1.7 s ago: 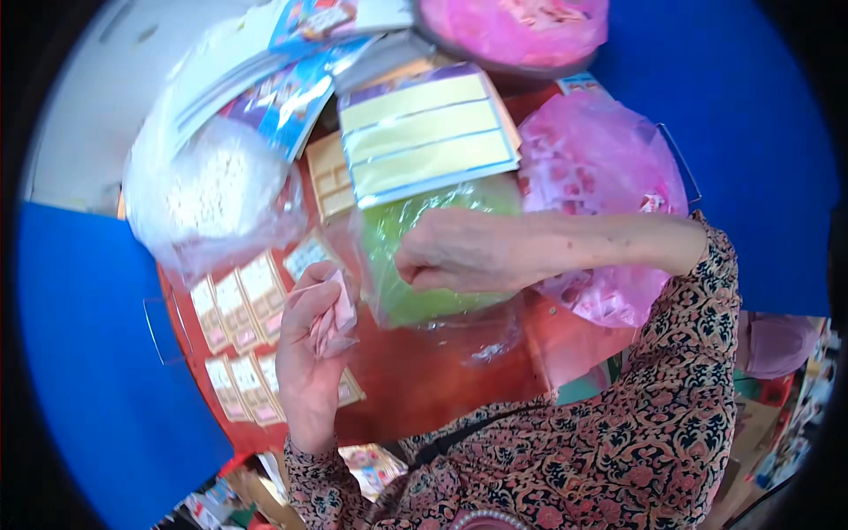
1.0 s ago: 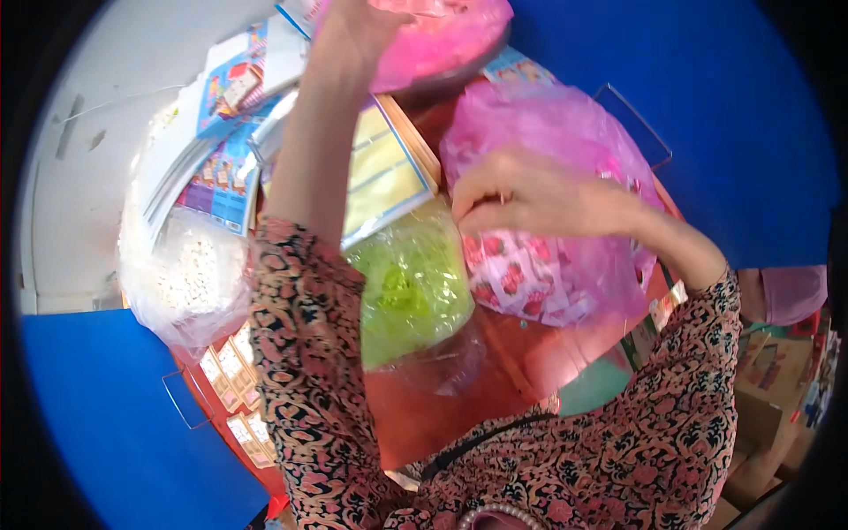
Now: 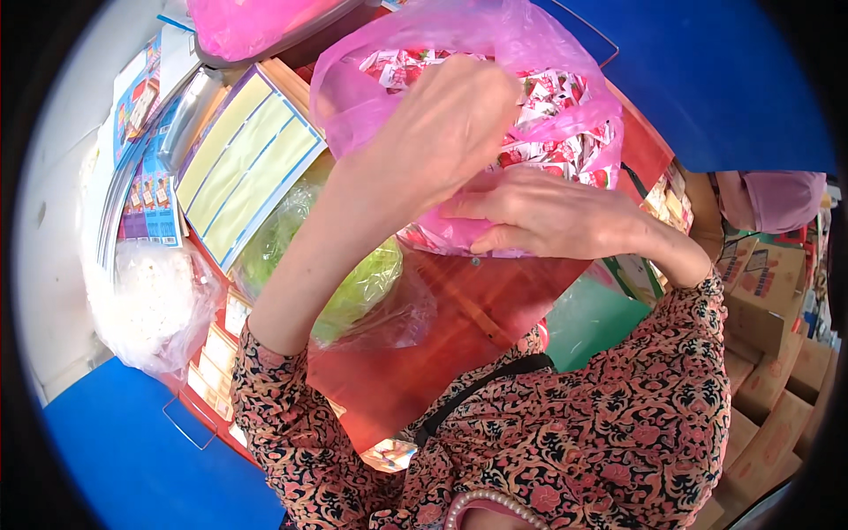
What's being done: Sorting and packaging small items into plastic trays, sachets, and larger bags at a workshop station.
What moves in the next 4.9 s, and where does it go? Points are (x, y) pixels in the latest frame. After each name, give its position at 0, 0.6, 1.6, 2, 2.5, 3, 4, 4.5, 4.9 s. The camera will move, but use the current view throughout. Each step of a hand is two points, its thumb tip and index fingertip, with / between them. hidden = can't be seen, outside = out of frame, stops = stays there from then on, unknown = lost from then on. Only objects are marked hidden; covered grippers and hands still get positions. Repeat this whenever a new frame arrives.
pink plastic bag of sachets: (470, 126) (472, 148) (490, 162) stops
bunch of strawberry sachets: hidden hidden (423, 68) (386, 75) (378, 93) (262, 301) (308, 442) (307, 436) (307, 435)
strawberry sachet: hidden hidden hidden hidden hidden (392, 64) (275, 344) (281, 342) (284, 345)
strawberry sachet: hidden hidden hidden hidden hidden (314, 270) (317, 422) stops
strawberry sachet: hidden hidden hidden hidden hidden (341, 295) (333, 430) stops
left hand: (485, 129)/(502, 107) (428, 114)/(425, 68) (461, 51)/(459, 38) (405, 53)/(399, 42) (411, 75)/(405, 70) (243, 280)/(259, 254) (309, 441)/(293, 426) (298, 435)/(291, 420) (300, 433)/(293, 420)
right hand: (482, 231)/(466, 205) (514, 124)/(498, 59) (455, 87)/(437, 63) (443, 51)/(420, 16) (446, 95)/(444, 66) (416, 80)/(417, 75) (269, 328)/(272, 321) (277, 325)/(270, 322) (277, 328)/(277, 323)

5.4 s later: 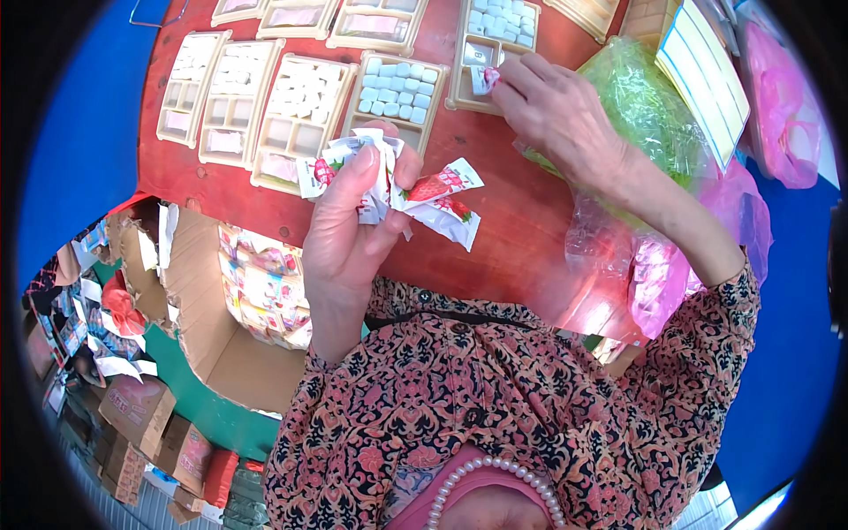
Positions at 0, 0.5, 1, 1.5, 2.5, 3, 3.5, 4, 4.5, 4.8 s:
bunch of strawberry sachets: (367, 176) (364, 172) (341, 165) (283, 196) (258, 211) (257, 213) (271, 195) (273, 177) (285, 170) (289, 172)
strawberry sachet: (486, 79) (481, 87) hidden hidden (476, 100) stops
strawberry sachet: (441, 183) (437, 178) (408, 170) (381, 158) (382, 182) stops
strawberry sachet: (450, 217) (447, 212) (422, 201) (349, 182) (291, 176) (286, 166) stops
strawberry sachet: hidden hidden hidden hidden hidden hidden (271, 175) (292, 109) (360, 9) (350, 32)
left hand: (366, 158)/(388, 136) (356, 148)/(385, 130) (330, 139)/(365, 120) (266, 172)/(289, 151) (228, 208)/(244, 183) (242, 201)/(255, 175) (264, 164)/(298, 149) (271, 145)/(301, 129) (286, 141)/(313, 131) (287, 143)/(315, 132)
right hand: (518, 106)/(514, 94) (510, 93)/(505, 82) (424, 162)/(413, 156) (413, 145)/(406, 139) (313, 173)/(303, 159) (294, 139)/(310, 133) (284, 152)/(282, 154) (344, 80)/(352, 75) (413, 3)/(419, 7) (427, 31)/(439, 40)

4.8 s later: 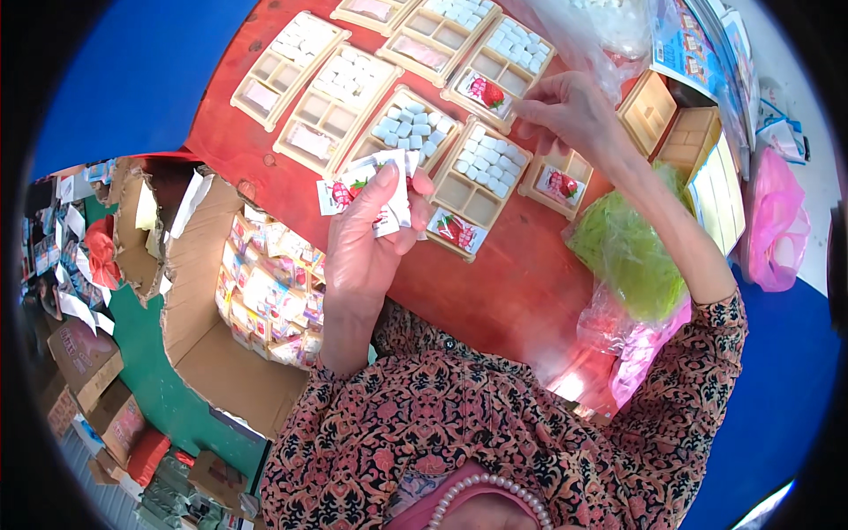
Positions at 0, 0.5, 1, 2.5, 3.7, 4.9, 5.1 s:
bunch of strawberry sachets: (374, 192) (389, 184) (376, 184) (368, 181) (289, 220) (297, 205) (299, 201)
strawberry sachet: hidden hidden (428, 154) (416, 48) hidden (419, 51) (419, 51)
strawberry sachet: hidden hidden hidden hidden (302, 112) (319, 138) (322, 144)
left hand: (384, 164)/(410, 164) (412, 166)/(434, 156) (392, 160)/(427, 149) (386, 162)/(412, 148) (302, 200)/(310, 186) (313, 184)/(322, 170) (314, 178)/(322, 167)
right hand: (517, 108)/(522, 119) (461, 134)/(457, 134) (448, 147)/(454, 155) (442, 64)/(430, 54) (328, 92)/(335, 104) (346, 144)/(333, 143) (334, 147)/(323, 141)

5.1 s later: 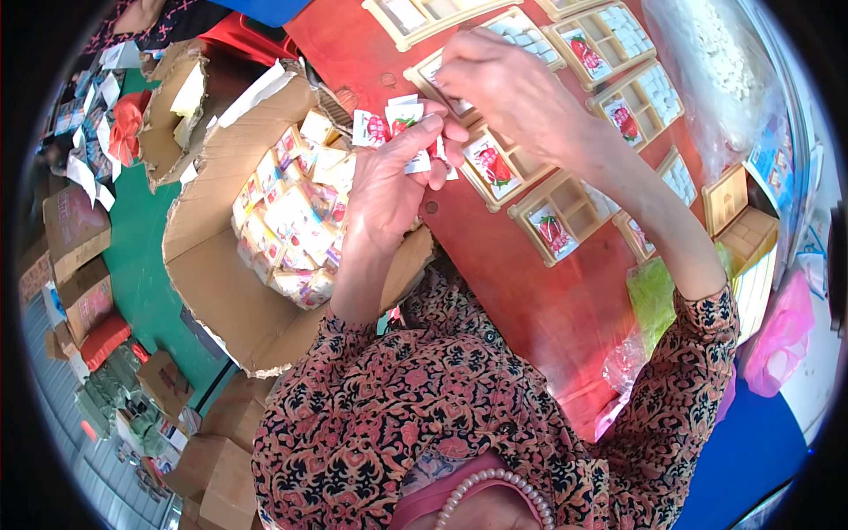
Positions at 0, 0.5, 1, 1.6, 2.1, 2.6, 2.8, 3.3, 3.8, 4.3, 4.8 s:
bunch of strawberry sachets: (401, 131) (409, 126) (386, 116) (369, 111) (373, 105) (454, 111) (465, 114) (433, 107) (418, 100) (474, 100) (575, 153)
strawberry sachet: hidden (425, 110) (440, 105) (439, 35) (400, 8) stops
strawberry sachet: hidden hidden hidden hidden hidden (410, 93) (430, 58) outside outside hidden hidden
left hand: (431, 115)/(439, 108) (466, 129)/(465, 117) (415, 104)/(427, 94) (401, 93)/(410, 85) (403, 82)/(415, 79) (479, 95)/(486, 92) (491, 92)/(509, 95) (446, 89)/(476, 92) (406, 69)/(453, 74) (432, 52)/(510, 58) (544, 71)/(610, 108)
right hand: (459, 95)/(450, 84) (425, 101)/(429, 104) (450, 72)/(443, 73) (478, 34)/(478, 34) (439, 4)/(453, 8) (398, 69)/(399, 73) (435, 22)/(443, 34) outside outside (516, 76)/(517, 72) (615, 123)/(614, 138)

